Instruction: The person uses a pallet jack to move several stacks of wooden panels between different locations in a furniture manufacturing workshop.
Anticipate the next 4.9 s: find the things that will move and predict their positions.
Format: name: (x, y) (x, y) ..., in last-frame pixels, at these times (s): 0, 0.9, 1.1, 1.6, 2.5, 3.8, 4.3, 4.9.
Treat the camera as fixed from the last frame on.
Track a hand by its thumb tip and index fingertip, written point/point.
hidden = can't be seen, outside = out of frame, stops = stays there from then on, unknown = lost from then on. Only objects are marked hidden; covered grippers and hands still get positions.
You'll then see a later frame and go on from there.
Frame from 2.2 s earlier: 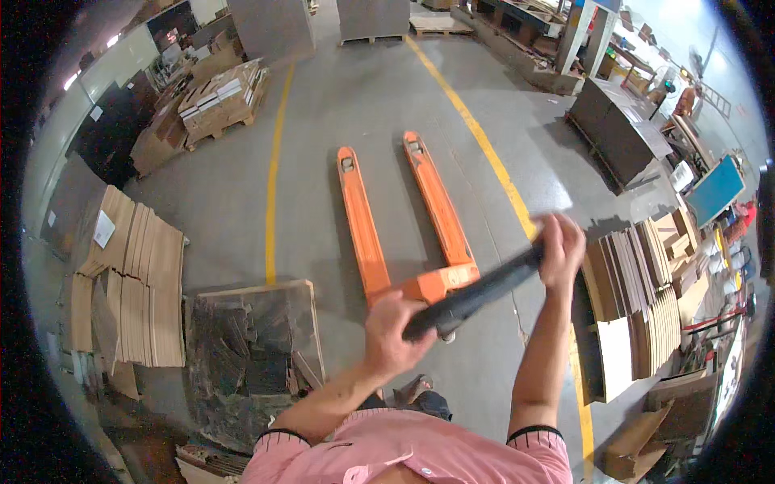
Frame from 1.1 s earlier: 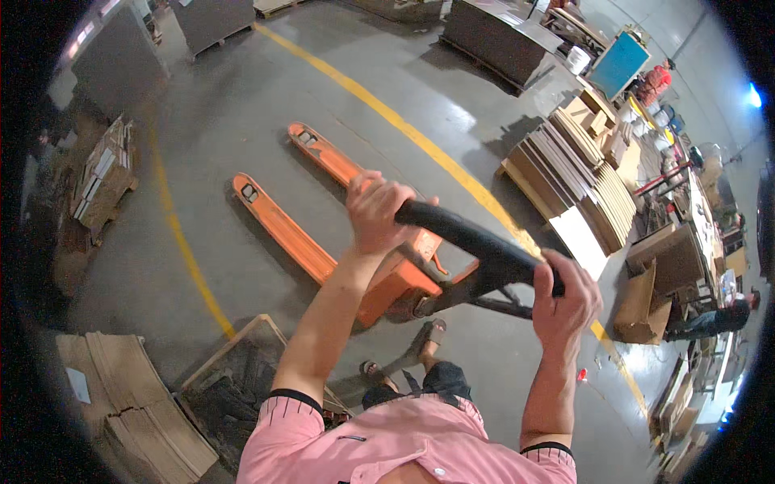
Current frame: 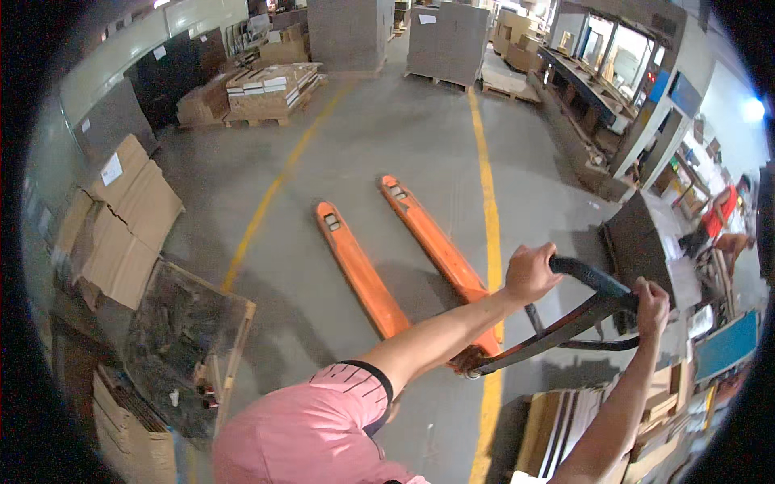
orange pallet jack: (446, 312) (526, 185) (515, 170) (459, 120) (366, 84) (233, 88) (200, 96) (172, 106)
left hand: (561, 270)/(550, 258) (560, 155)/(553, 153) (533, 131)/(522, 124) (474, 94)/(467, 90) (338, 66)/(335, 65) (203, 92)/(202, 96) (181, 99)/(179, 100) (152, 112)/(151, 112)
right hand: (642, 279)/(642, 290) (580, 118)/(578, 125) (555, 97)/(550, 102) (472, 56)/(469, 62) (361, 39)/(362, 42) (219, 66)/(221, 71) (193, 75)/(196, 79) (163, 91)/(166, 93)

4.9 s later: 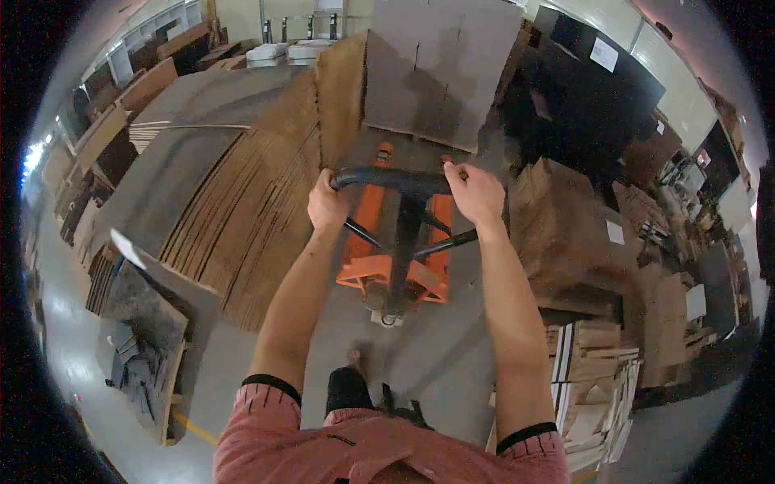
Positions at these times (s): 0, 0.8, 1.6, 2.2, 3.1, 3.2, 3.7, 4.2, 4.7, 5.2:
orange pallet jack: (390, 269) (403, 131) (430, 98) (423, 72) (437, 87) (440, 86) (436, 91) (432, 100) (435, 74) (421, 94)
tall stack of grey panels on a pallet: (436, 70) (436, 70) (436, 70) (436, 70) (453, 41) (455, 40) (452, 35) (451, 39) (442, 39) (434, 45)
left hand: (340, 186)/(337, 182) (378, 121)/(375, 114) (379, 163)/(374, 151) (399, 87)/(401, 74) (385, 93)/(381, 92) (383, 109)/(381, 107) (387, 128)/(388, 123) (377, 164)/(373, 166) (398, 85)/(391, 89) (386, 162)/(373, 171)
right hand: (448, 168)/(456, 178) (443, 103)/(453, 114) (408, 148)/(419, 165) (441, 70)/(445, 80) (425, 86)/(429, 89) (422, 105)/(426, 107) (416, 113)/(423, 115) (392, 176)/(397, 181) (429, 82)/(432, 90) (403, 164)/(414, 184)

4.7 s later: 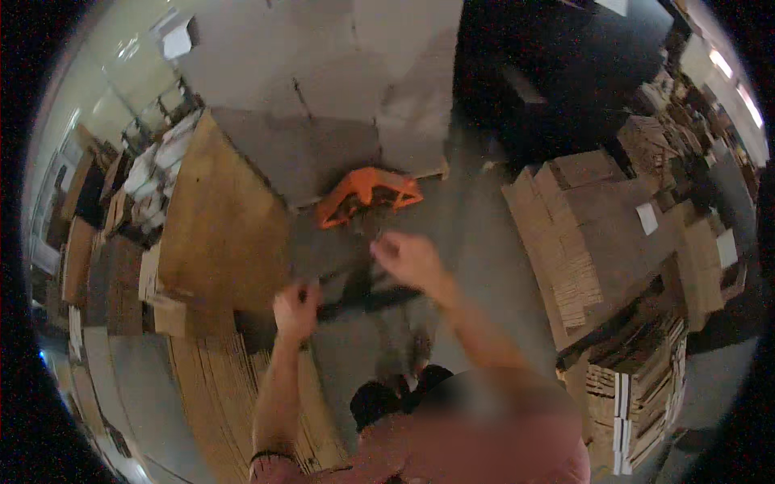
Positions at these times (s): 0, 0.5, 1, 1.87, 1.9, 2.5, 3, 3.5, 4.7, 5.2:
orange pallet jack: (368, 196) (351, 197) (314, 220) (337, 224) (337, 221) (343, 215) (344, 227) (342, 225) (354, 221) (331, 233)
tall stack of grey panels on a pallet: (339, 91) (327, 83) (322, 80) (318, 68) (317, 65) (323, 72) stops
left hand: (315, 283)/(307, 287) (380, 389)/(369, 396) (325, 272)/(320, 272) (368, 377)/(361, 377) (369, 378)/(363, 380) (368, 380)/(362, 380) (319, 272)/(309, 286) (334, 269)/(322, 279) (369, 370)/(359, 368) (332, 284)/(321, 290)
right hand: (372, 248)/(384, 245) (406, 382)/(432, 387) (371, 261)/(379, 245) (402, 358)/(418, 351) (404, 361)/(420, 354) (404, 371)/(416, 365) (368, 258)/(387, 250) (381, 251)/(393, 240) (398, 369)/(407, 357) (387, 272)/(400, 268)

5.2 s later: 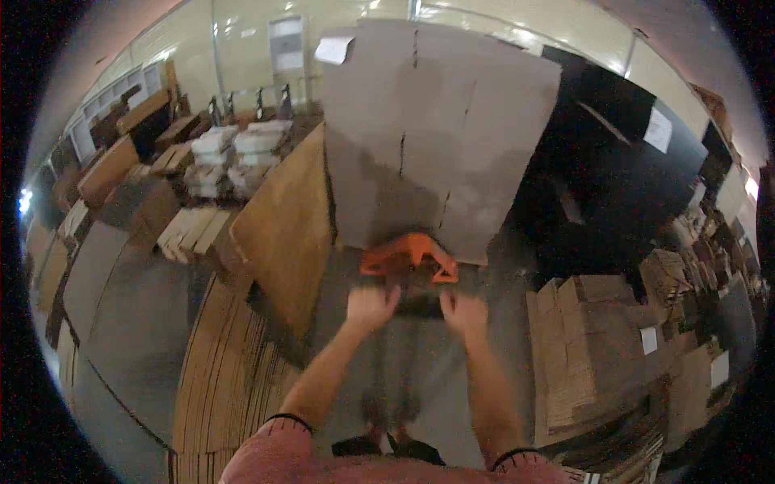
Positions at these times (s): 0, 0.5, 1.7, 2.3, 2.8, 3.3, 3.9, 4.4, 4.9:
orange pallet jack: (412, 257) (405, 260) (440, 297) (388, 268) (367, 258) (370, 250) (376, 263) (375, 249) (376, 233)
tall stack of grey panels on a pallet: (430, 143) (429, 135) (465, 182) (440, 141) stops
brown plywood sheet: (287, 227) (287, 227) (287, 227) (287, 227) (312, 190) (273, 205) (262, 230) (277, 224) (277, 224)
left hand: (398, 295)/(380, 300) (385, 375)/(386, 372) (453, 387)/(452, 381) (451, 323)/(442, 321) (272, 200)/(265, 189) (204, 197)/(202, 199) (187, 223)/(181, 228) (232, 237)/(225, 233) (304, 217)/(301, 219)
right hand: (445, 299)/(451, 303) (411, 360)/(426, 375) (473, 383)/(490, 384) (497, 340)/(498, 326) (509, 166)/(514, 187) (507, 159)/(515, 177) (527, 160)/(535, 175) (523, 155)/(529, 171) (506, 149)/(510, 162)

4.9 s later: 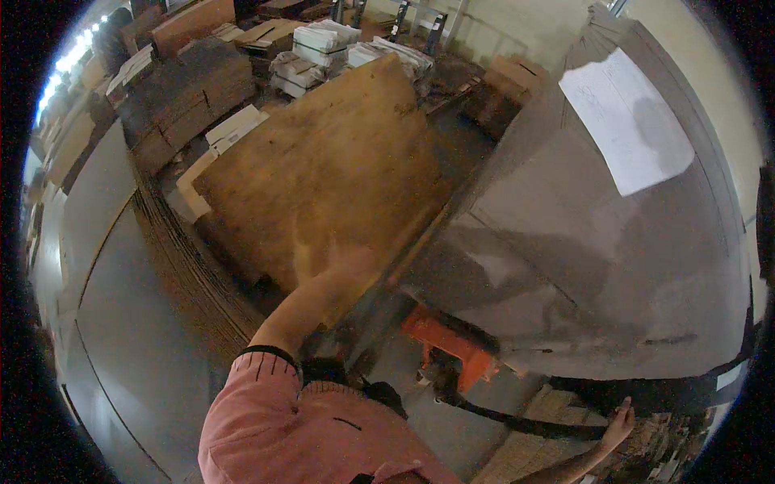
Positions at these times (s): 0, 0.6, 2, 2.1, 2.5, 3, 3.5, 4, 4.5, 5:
orange pallet jack: (451, 346) (455, 377) (473, 483) outside outside outside outside outside outside hidden
tall stack of grey panels on a pallet: (587, 230) (587, 230) (579, 315) (581, 315) (574, 334) (567, 344) (565, 381) (544, 419) (495, 480) outside
left hand: (376, 268)/(371, 263) (569, 438)/(576, 416) outside outside outside outside outside outside outside outside
right hand: (634, 398)/(623, 406) (621, 392)/(616, 398) outside outside outside outside outside outside outside unknown

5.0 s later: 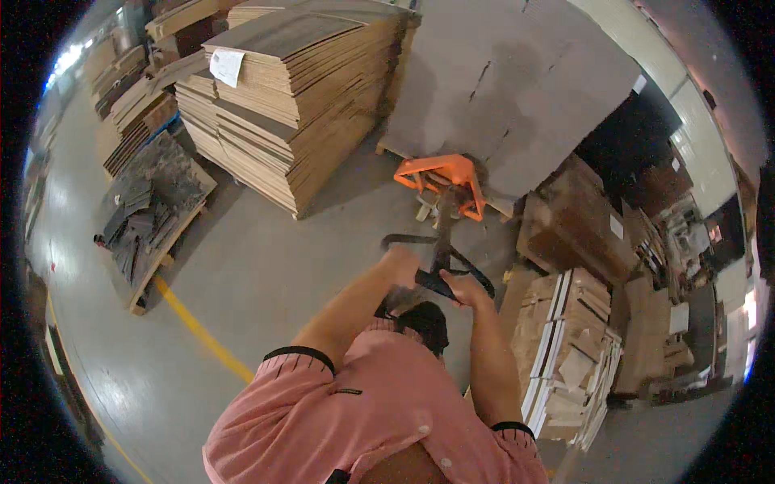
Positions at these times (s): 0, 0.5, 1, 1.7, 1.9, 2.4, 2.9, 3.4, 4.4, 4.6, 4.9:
orange pallet jack: (443, 181) (460, 245) (385, 325) (272, 461) (265, 483) outside hidden hidden hidden hidden hidden
tall stack of grey panels on a pallet: (503, 91) (506, 168) (480, 207) (281, 454) outside hidden hidden hidden hidden hidden hidden
left hand: (405, 286)/(401, 277) (362, 381)/(359, 362) (374, 424)/(375, 400) outside outside unknown
right hand: (437, 271)/(452, 298) (405, 372)/(417, 388) (431, 402)/(442, 414) outside outside outside unknown

